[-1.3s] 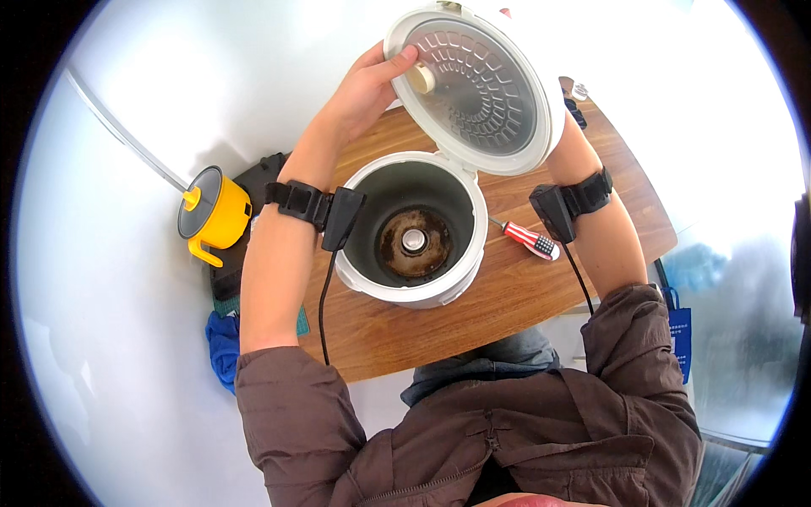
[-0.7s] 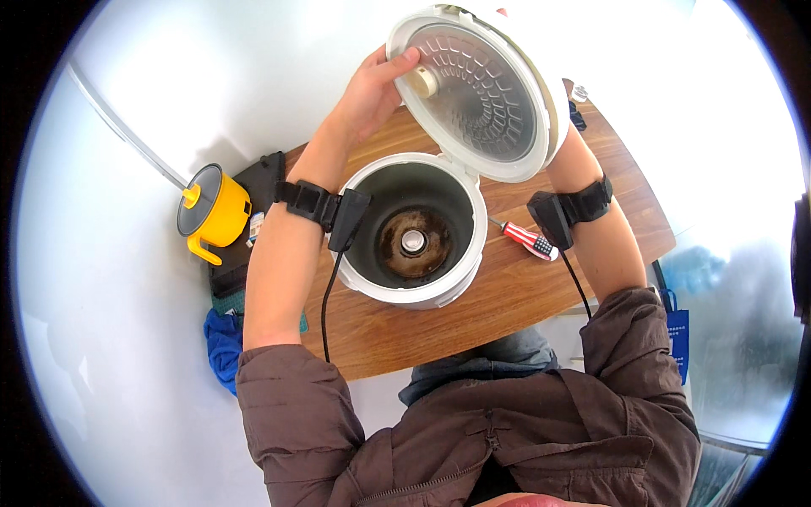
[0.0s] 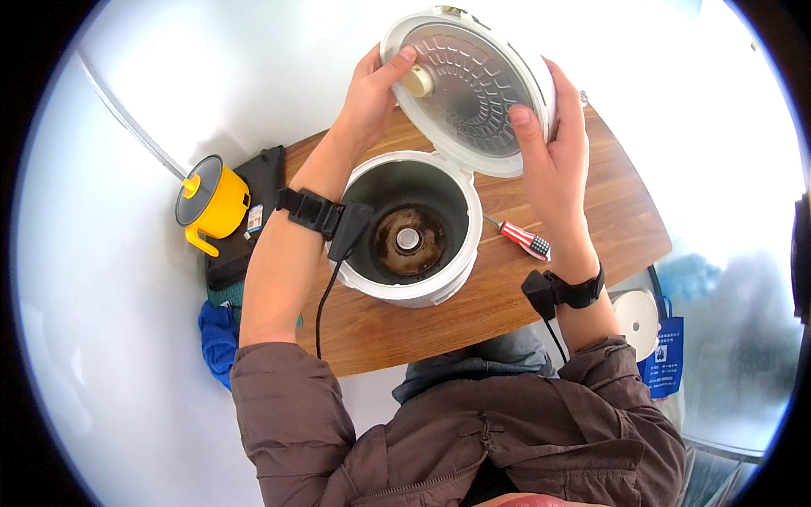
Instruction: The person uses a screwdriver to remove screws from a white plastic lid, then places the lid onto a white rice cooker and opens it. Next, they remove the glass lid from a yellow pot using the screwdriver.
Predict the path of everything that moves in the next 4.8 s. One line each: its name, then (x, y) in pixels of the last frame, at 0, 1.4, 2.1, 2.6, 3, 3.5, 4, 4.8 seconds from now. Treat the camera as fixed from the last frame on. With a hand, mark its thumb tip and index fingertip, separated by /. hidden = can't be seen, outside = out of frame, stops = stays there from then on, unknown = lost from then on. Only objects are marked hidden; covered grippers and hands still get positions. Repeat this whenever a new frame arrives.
white rice cooker with hinged lid: (409, 227) (379, 266) (387, 257) (388, 260) stops
left hand: (411, 47)/(420, 44) (279, 123)/(285, 106) (323, 154)/(281, 114) (321, 154)/(280, 118) (311, 158)/(265, 129) (327, 164)/(309, 136) (332, 161)/(312, 134) (340, 160)/(320, 132)
right hand: (507, 107)/(539, 60) (435, 61)/(428, 44) (473, 50)/(448, 35) (437, 159)/(441, 72) (437, 147)/(442, 78) (432, 146)/(438, 76) (426, 144)/(434, 74) (411, 130)/(433, 66)

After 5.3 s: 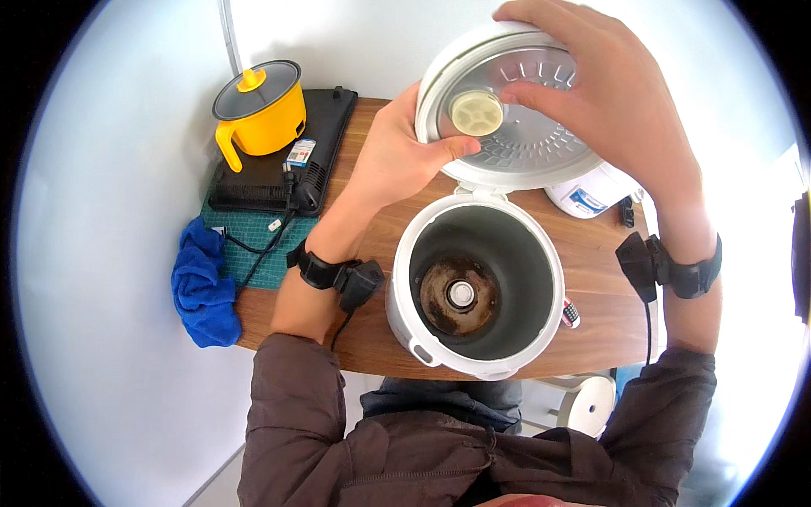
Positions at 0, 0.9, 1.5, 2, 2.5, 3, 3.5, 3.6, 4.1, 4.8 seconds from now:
white rice cooker with hinged lid: (474, 273) (476, 275) (475, 277) (471, 278) (463, 278) (459, 278) (458, 277) (457, 281) (460, 277) (461, 275)
left hand: (481, 146)/(468, 103) (486, 156)/(478, 99) (488, 157)/(479, 100) (492, 156)/(481, 106) (464, 168)/(476, 107) (465, 153)/(477, 102) (471, 144)/(476, 104) (472, 145)/(477, 103) (475, 144)/(454, 110) (469, 131)/(465, 112)
right hand: (514, 68)/(530, 10) (527, 95)/(529, 61) (508, 95)/(508, 63) (509, 90)/(506, 61) (505, 87)/(519, 74) (502, 84)/(518, 73) (507, 78)/(519, 66) (502, 82)/(514, 70) (489, 77)/(506, 64) (487, 68)/(508, 68)

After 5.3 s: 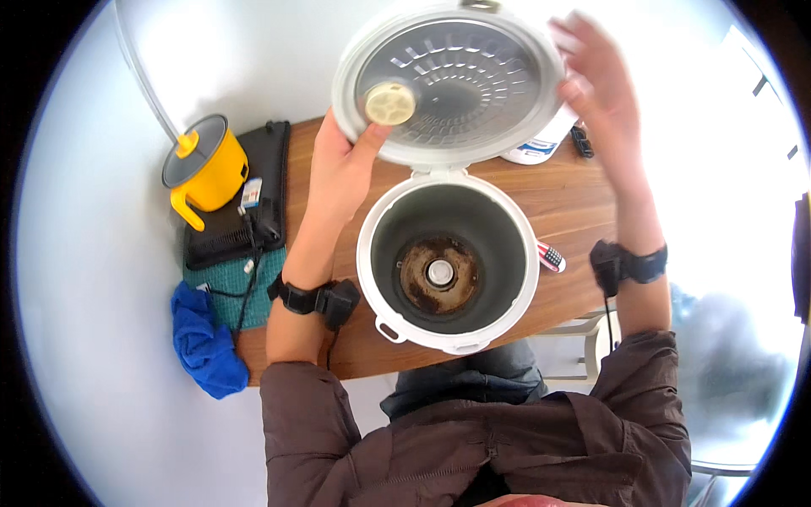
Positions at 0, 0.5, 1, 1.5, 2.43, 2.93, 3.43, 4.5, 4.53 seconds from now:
white rice cooker with hinged lid: (446, 253) (447, 250) (449, 250) (469, 246) (459, 255) (457, 255) (438, 263) (441, 258) (442, 257)
left hand: (385, 121)/(377, 95) (365, 128)/(356, 105) (357, 130)/(337, 76) (413, 52)/(380, 28) (310, 15)/(307, 4) (315, 29)/(319, 13) (338, 134)/(336, 111) (413, 136)/(397, 105) (415, 136)/(398, 105)
right hand: (544, 74)/(566, 13) (500, 96)/(506, 79) (500, 90)/(499, 72) (501, 97)/(490, 87) (499, 128)/(478, 79) (499, 122)/(476, 80) (499, 121)/(480, 95) (496, 119)/(542, 70) (498, 119)/(546, 71)

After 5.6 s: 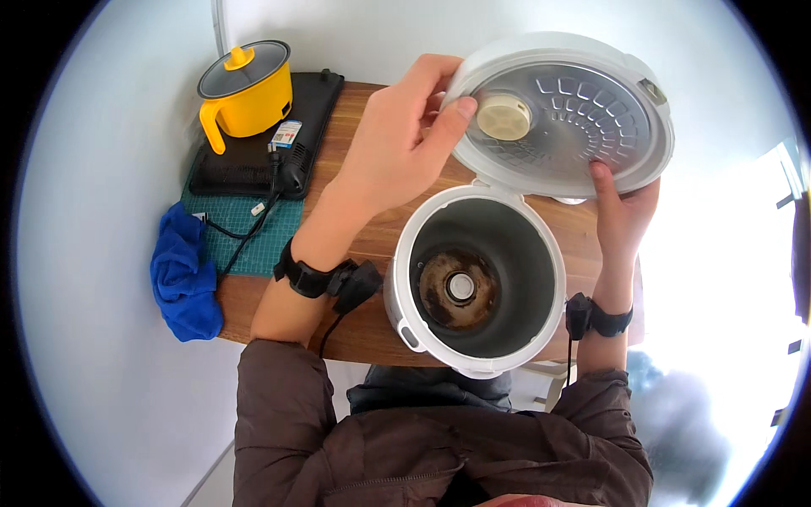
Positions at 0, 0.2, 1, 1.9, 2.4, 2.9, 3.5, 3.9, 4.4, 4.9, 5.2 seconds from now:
white rice cooker with hinged lid: (478, 270) (480, 271) (487, 268) (515, 261) (526, 288) (486, 289) (499, 294) (495, 286) (458, 199) (455, 133) (456, 120)
left hand: (468, 108)/(467, 76) (487, 125)/(478, 81) (493, 158)/(478, 99) (484, 130)/(471, 95) (456, 222)/(488, 143) (409, 344)/(424, 221) (407, 305)/(418, 220) (405, 369)/(370, 210) (440, 260)/(363, 143) (407, 132)/(381, 84) (390, 113)/(392, 107)
right hand: (593, 160)/(621, 139) (590, 169)/(614, 149) (581, 180)/(611, 158) (594, 185)/(624, 163) (599, 345)/(601, 213) (505, 369)/(518, 299) (559, 321)/(567, 250) (566, 338)/(566, 245) (541, 201)/(523, 178) (517, 226)/(518, 207) (568, 198)/(594, 185)

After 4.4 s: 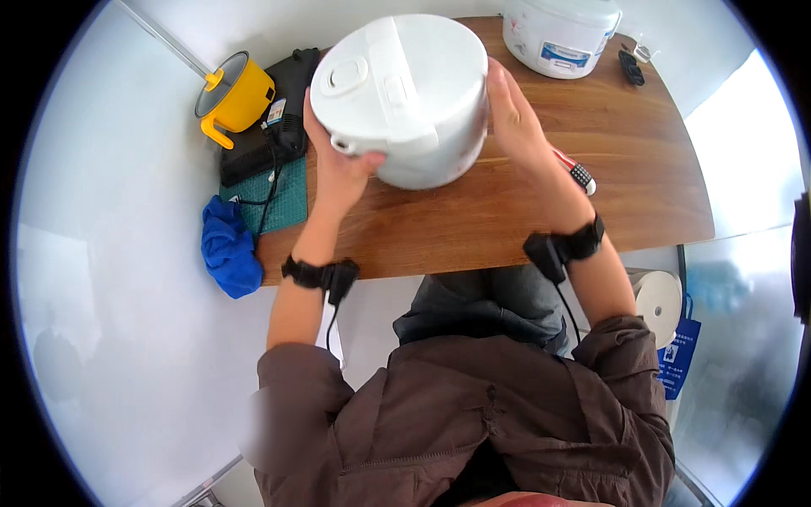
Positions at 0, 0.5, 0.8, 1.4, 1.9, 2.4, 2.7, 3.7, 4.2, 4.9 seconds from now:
white rice cooker with hinged lid: (405, 101) (413, 49) (422, 36) (452, 23) (472, 20) (477, 20) (476, 16) (474, 24) (469, 23) (471, 5)
white rice cooker with flowers and blue label: (558, 33) (558, 33) (558, 33) (562, 34) (569, 40) (577, 44) (578, 39) (579, 30) (577, 32) (568, 23)
left hand: (392, 159)/(310, 91) (355, 68)/(329, 42) (341, 60)/(355, 54) (373, 24)/(386, 20) (406, 1)/outside (407, 2)/outside (399, 4)/(410, 0) (397, 12)/(418, 19) (390, 13)/(409, 17) (348, 105)/(339, 91)
right hand: (496, 72)/(490, 63) (500, 112)/(499, 95) (561, 73)/(594, 55) (570, 60)/(610, 34) (586, 61)/(610, 42) (594, 59)/(616, 34) (594, 61)/(629, 43) (596, 61)/(628, 46) (598, 64)/(628, 44) (555, 144)/(557, 122)

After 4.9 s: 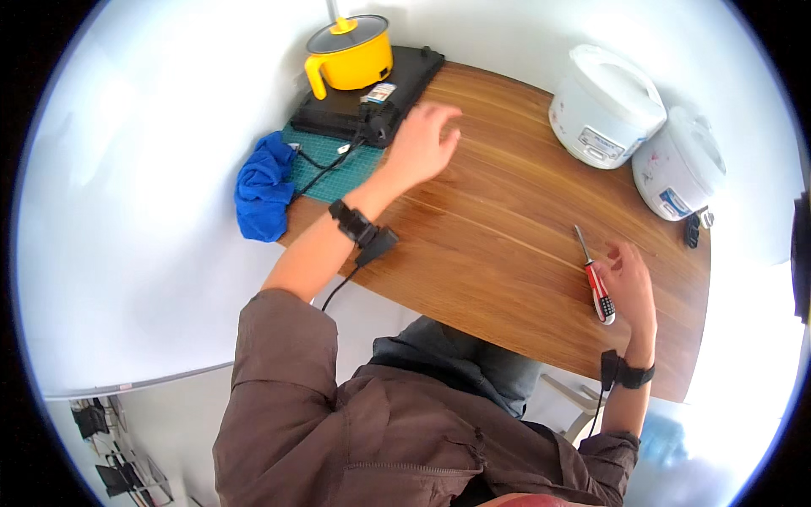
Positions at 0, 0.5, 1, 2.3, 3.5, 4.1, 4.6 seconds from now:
stars-and-stripes screwdriver: (596, 280) (589, 266) (596, 270) (611, 229) (617, 230) (616, 230) (607, 227)
yellow pot with handle: (352, 58) (353, 57) (367, 56) (482, 128) (531, 178) (545, 171) (545, 171)
glass lid with yellow knob: (346, 32) (346, 32) (361, 29) (475, 100) (546, 154) (556, 153) (528, 80)
left hand: (453, 128)/(453, 110) (312, 47)/(316, 61) (333, 41)/(323, 49) (419, 83)/(418, 77) (484, 134)/(484, 125) (548, 150)/(556, 127) (489, 60)/(524, 51)
right hand: (603, 264)/(614, 246) (586, 277)/(596, 262) (588, 276)/(600, 261) (621, 229)/(607, 209) (624, 225)/(609, 207) (617, 223)/(606, 206) (604, 224)/(598, 208)

